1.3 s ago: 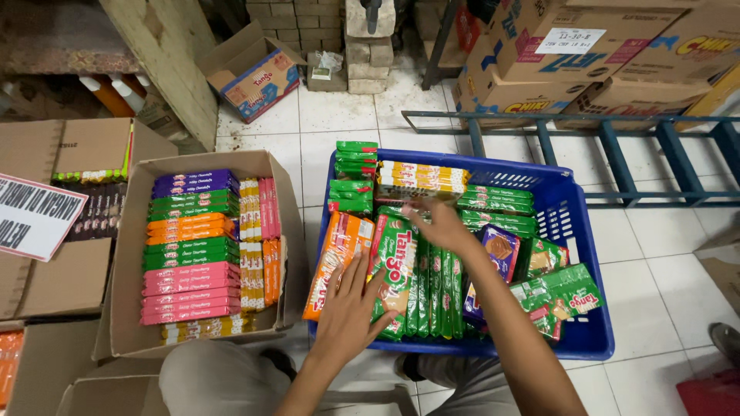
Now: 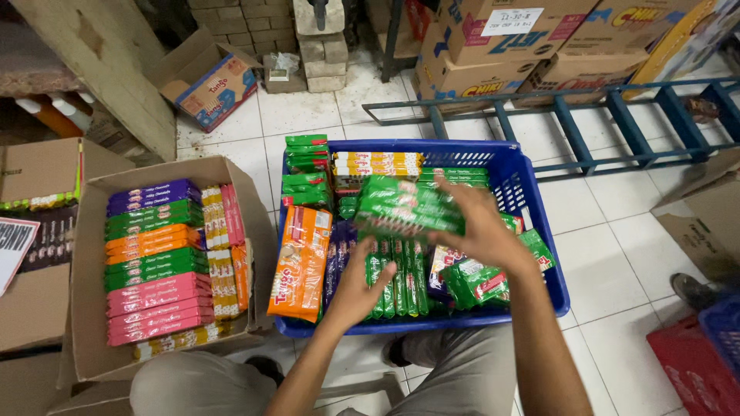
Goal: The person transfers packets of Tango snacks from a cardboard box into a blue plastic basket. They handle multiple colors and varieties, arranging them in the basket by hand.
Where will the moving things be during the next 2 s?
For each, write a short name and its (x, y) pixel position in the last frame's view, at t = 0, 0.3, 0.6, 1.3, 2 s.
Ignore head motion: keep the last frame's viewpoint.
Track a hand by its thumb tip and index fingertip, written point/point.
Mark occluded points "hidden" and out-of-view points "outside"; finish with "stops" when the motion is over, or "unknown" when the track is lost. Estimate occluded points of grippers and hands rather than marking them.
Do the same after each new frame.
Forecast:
stack of green Tango wafer packets: (409, 209) (455, 170) (456, 172) (459, 169) (451, 172)
left hand: (396, 270)/(374, 245) (402, 306)/(385, 267) (405, 305)/(384, 265) (405, 307)/(385, 267) (334, 312)/(269, 269)
right hand: (433, 245)/(435, 184) (470, 195)/(475, 158) (471, 196)/(471, 163) (468, 185)/(466, 154) (371, 301)/(371, 282)

